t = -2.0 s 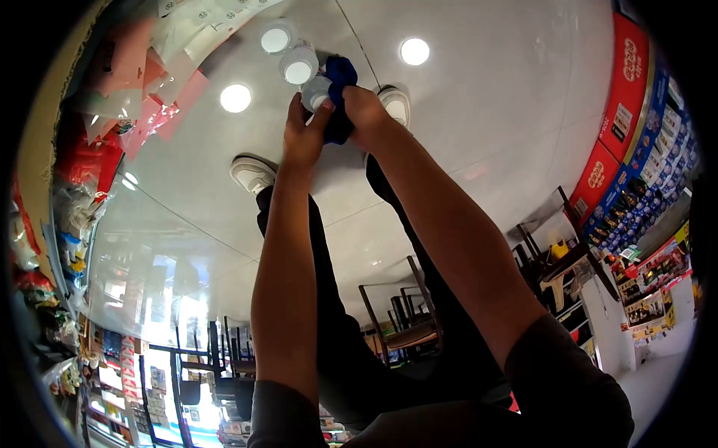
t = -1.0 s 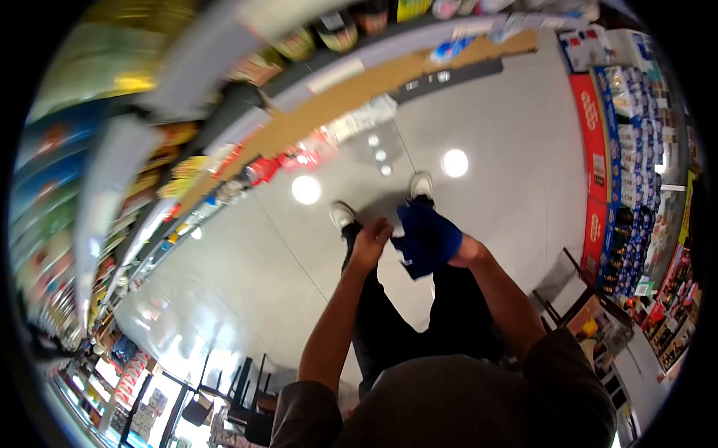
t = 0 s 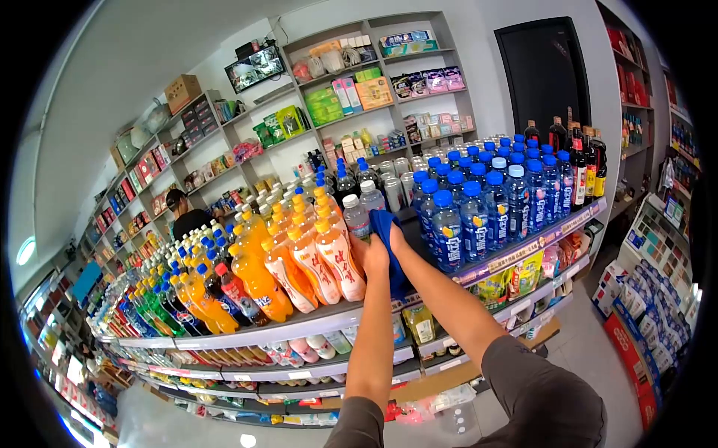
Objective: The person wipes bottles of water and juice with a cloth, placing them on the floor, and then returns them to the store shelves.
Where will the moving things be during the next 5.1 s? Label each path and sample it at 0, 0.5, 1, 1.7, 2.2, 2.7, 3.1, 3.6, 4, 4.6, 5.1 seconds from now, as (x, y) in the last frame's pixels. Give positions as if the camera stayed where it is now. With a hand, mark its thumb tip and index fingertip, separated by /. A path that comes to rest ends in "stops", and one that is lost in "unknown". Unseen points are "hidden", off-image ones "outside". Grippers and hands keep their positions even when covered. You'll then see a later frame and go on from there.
blue cloth: (388, 246) (421, 252) (472, 396) (472, 441) (488, 384) (512, 404) (483, 414) (503, 384) (475, 419) (479, 428) (472, 441)
clear water bottle with white cap: (357, 221) (392, 241) (466, 370) (472, 405) (468, 394) outside (472, 443) (482, 410) (461, 393) (467, 438) (463, 442)
left hand: (373, 232)/(346, 228) (406, 255)/(376, 238) (467, 393)/(439, 368) (449, 419)/(486, 409) (481, 425)/(454, 401) outside/(495, 446) outside/(487, 435) (486, 436)/(478, 414) (456, 418)/(450, 405) (470, 444)/(462, 430) (465, 444)/(464, 434)
right hand: (380, 212)/(367, 211) (408, 242)/(404, 223) (456, 384)/(471, 344) (475, 404)/(460, 377) (463, 384)/(475, 354) (510, 422)/(497, 415) (477, 433)/(486, 426) (502, 382)/(494, 364) (457, 427)/(464, 392) (475, 429)/(469, 429) (471, 440)/(463, 441)

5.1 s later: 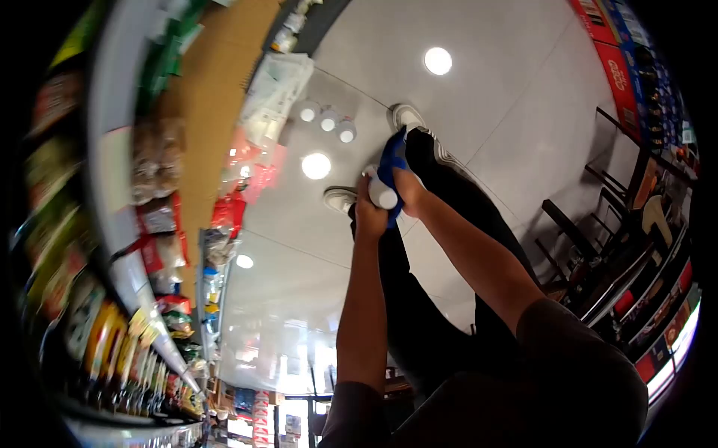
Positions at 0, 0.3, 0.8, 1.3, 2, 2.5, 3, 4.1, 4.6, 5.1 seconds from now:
blue cloth: (393, 166) (374, 137) (370, 132) (404, 156) hidden hidden hidden hidden hidden hidden
clear water bottle with white cap: (379, 189) (368, 144) (362, 142) (365, 146) (365, 146) (365, 146) (365, 146) hidden hidden hidden
left hand: (388, 193)/(366, 171) (378, 155)/(358, 143) (368, 145)/(357, 136) (376, 154)/(356, 152) outside unknown
right hand: (389, 166)/(376, 173) (373, 133)/(366, 139) (372, 133)/(368, 135) (413, 149)/(403, 143) unknown

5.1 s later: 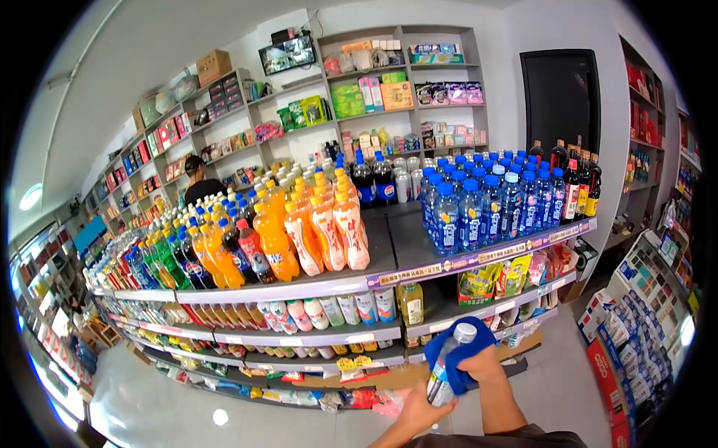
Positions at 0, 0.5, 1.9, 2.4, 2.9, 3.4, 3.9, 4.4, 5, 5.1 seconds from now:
blue cloth: (464, 352) (464, 357) (455, 352) (448, 387) (415, 422) (435, 401) (431, 378) (435, 365) (444, 402) (445, 396)
clear water bottle with white cap: (449, 365) (451, 373) (435, 390) (433, 378) (429, 402) (392, 365) (425, 369) (430, 381) (432, 392) (443, 398)
left hand: (457, 401)/(434, 378) (457, 412)/(436, 380) (438, 422)/(436, 400) (434, 421)/(433, 396) (402, 388)/(423, 367) (371, 351)/(377, 341) (448, 396)/(450, 383) (446, 406)/(442, 387) (443, 406)/(437, 395) (452, 417)/(449, 404)
right hand: (450, 361)/(455, 333) (459, 356)/(456, 329) (447, 365)/(443, 348) (434, 391)/(433, 356) (454, 402)/(414, 393) (426, 392)/(416, 377) (445, 359)/(424, 364) (443, 355)/(420, 363) (440, 390)/(432, 393) (437, 423)/(438, 407)

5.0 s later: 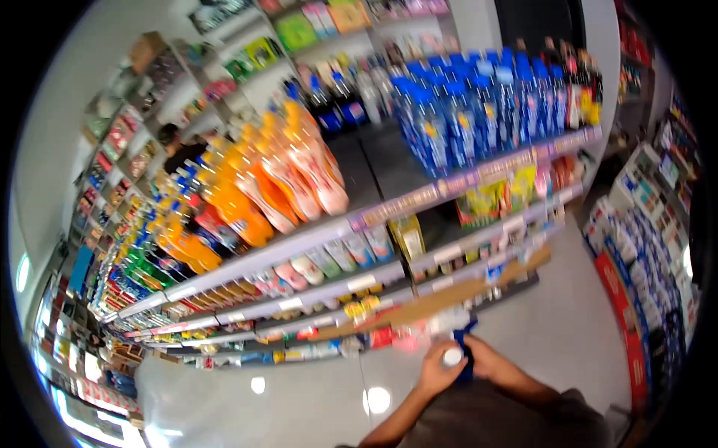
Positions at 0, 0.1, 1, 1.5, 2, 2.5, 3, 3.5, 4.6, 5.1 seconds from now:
blue cloth: (464, 349) (464, 340) (469, 375) (467, 374) (486, 352) (481, 323) (469, 306) (422, 253) (418, 249) (507, 313)
clear water bottle with white cap: (450, 352) (464, 354) (471, 359) (471, 356) (473, 341) hidden hidden hidden hidden hidden
orange drink bottle with white label: (317, 174) (317, 174) (317, 174) (317, 174) (317, 174) (317, 174) (317, 174) (314, 172) (415, 166) (478, 292)
left hand: (465, 358)/(456, 346) (476, 368)/(471, 354) (466, 374)/(465, 373) (465, 370)/(463, 369) (443, 383)/(443, 381) (386, 318)/(388, 314) (358, 237)/(344, 226) (327, 207)/(301, 198) (390, 228)/(388, 212) (446, 362)/(480, 319)
right hand: (458, 336)/(450, 341) (460, 373)/(459, 353) (469, 374)/(467, 379) (469, 372)/(468, 377) (495, 344)/(488, 352) (456, 334)/(463, 323) (434, 302)/(438, 297) (396, 231)/(389, 211) (420, 190)/(417, 176) (482, 292)/(467, 247)

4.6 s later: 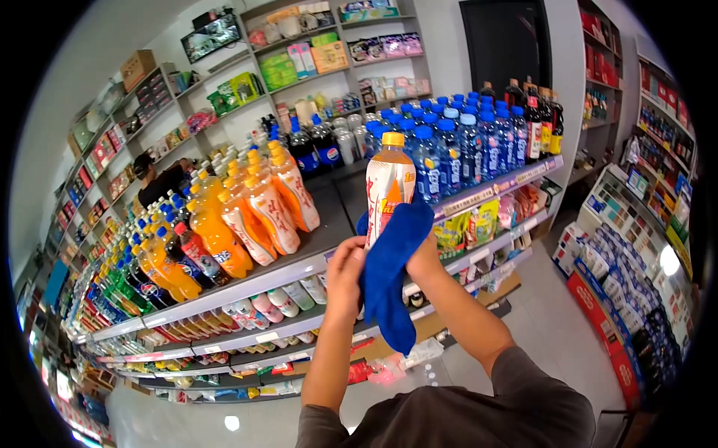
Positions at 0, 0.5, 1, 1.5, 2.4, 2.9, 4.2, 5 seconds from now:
blue cloth: (393, 269) (473, 315) (472, 327) (468, 326) (451, 318) (468, 350) (498, 332) (516, 337)
orange drink bottle with white label: (388, 202) (447, 303) (444, 334) (437, 361) (430, 338) (435, 396) (475, 352) (478, 368)
left hand: (368, 253)/(366, 240) (426, 364)/(452, 328) (454, 384)/(439, 345) (416, 400)/(453, 373) (450, 387)/(417, 362) (413, 426)/(452, 394) (518, 352)/(529, 312) (463, 405)/(471, 369)
right hand: (393, 221)/(390, 209) (449, 298)/(434, 265) (456, 322)/(443, 292) (440, 307)/(440, 288) (424, 319)/(429, 272) (468, 367)/(447, 364) (496, 315)/(494, 304) (503, 339)/(512, 307)

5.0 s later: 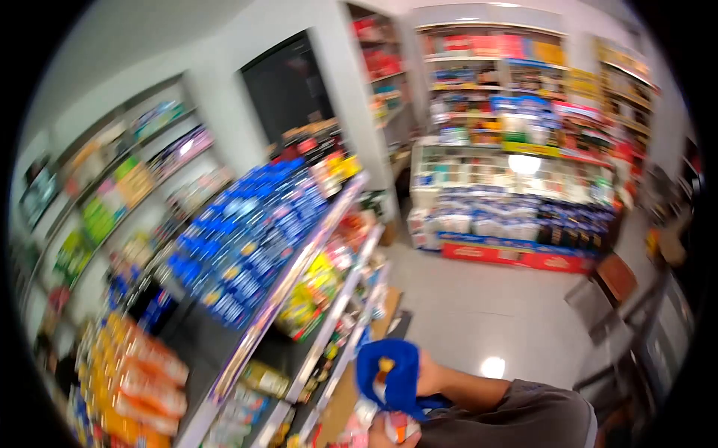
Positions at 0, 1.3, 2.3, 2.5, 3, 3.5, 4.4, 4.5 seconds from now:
blue cloth: (395, 376) (332, 437) outside outside outside outside (443, 409) (447, 421)
orange drink bottle with white label: (395, 410) (315, 434) outside outside outside outside (441, 419) (444, 426)
left hand: (418, 434)/(396, 408) (372, 445)/(322, 446) outside outside outside outside (448, 418)/(435, 416) (456, 428)/(438, 423)
right hand: (384, 386)/(371, 357) outside/(294, 428) outside outside outside outside (437, 411)/(436, 413) (444, 423)/(443, 424)

